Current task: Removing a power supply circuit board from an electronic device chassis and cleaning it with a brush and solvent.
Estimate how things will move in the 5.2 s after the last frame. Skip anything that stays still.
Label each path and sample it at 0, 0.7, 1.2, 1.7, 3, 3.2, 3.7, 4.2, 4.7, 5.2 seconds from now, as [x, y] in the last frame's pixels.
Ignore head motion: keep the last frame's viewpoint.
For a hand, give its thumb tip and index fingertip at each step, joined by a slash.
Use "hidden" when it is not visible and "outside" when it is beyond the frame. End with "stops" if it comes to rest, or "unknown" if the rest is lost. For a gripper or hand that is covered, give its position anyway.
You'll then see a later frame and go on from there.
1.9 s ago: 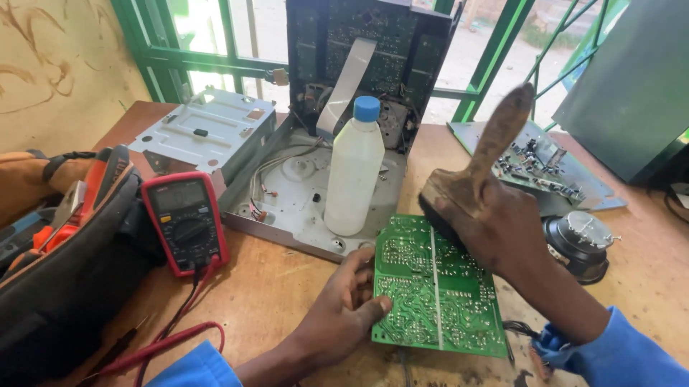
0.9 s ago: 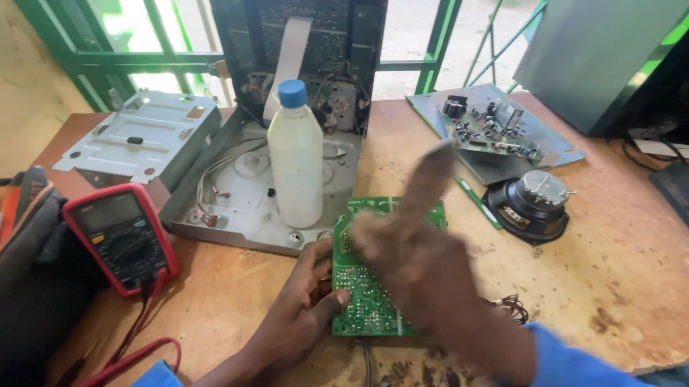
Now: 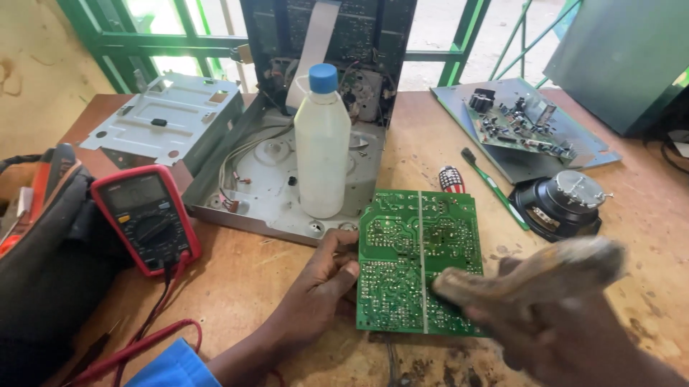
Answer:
wooden-handled paintbrush: [517, 283] [502, 306] [366, 243] [429, 162] [508, 181] [427, 251] [323, 239] [393, 227] [446, 196] [529, 244]
left hand: [358, 265]/[371, 248] [353, 266]/[367, 251] [357, 265]/[368, 239] [355, 264]/[370, 244] [355, 262]/[365, 246] [353, 264]/[363, 246] [348, 260]/[357, 244] [348, 264]/[360, 250] [348, 261]/[361, 244] [349, 262]/[359, 250]
right hand: [459, 320]/[440, 289] [470, 306]/[457, 283] [375, 256]/[382, 251] [390, 195]/[412, 179] [453, 195]/[513, 152] [418, 249]/[439, 262] [355, 242]/[344, 223] [368, 252]/[354, 223] [400, 243]/[395, 215] [469, 279]/[442, 249]

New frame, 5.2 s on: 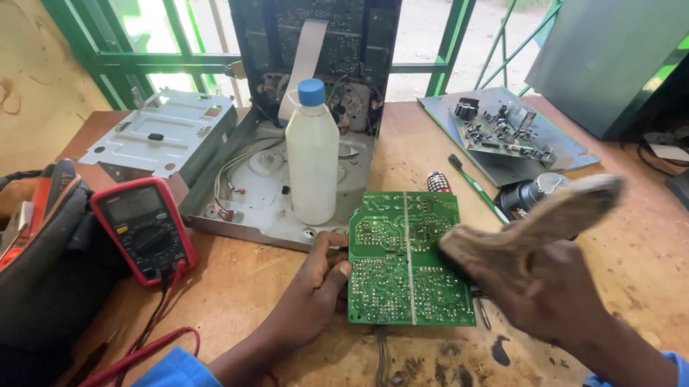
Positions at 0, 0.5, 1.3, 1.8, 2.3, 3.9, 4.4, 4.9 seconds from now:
green circuit board: [409, 259] [406, 258] [406, 258] [406, 257] [404, 254] [412, 275] [408, 260] [409, 263]
wooden-handled paintbrush: [517, 239] [462, 195] [340, 217] [349, 255] [356, 267] [633, 270] [624, 259] [610, 241]
left hand: [348, 262]/[357, 251] [348, 259]/[359, 247] [345, 261]/[352, 238] [344, 259]/[351, 256] [343, 259]/[354, 245] [348, 266]/[354, 251] [354, 260]/[354, 240] [356, 259]/[357, 237]
right hand: [461, 274]/[436, 246] [419, 214]/[434, 166] [350, 232]/[349, 219] [355, 276]/[359, 235] [357, 277]/[367, 266] [665, 248]/[645, 227] unknown

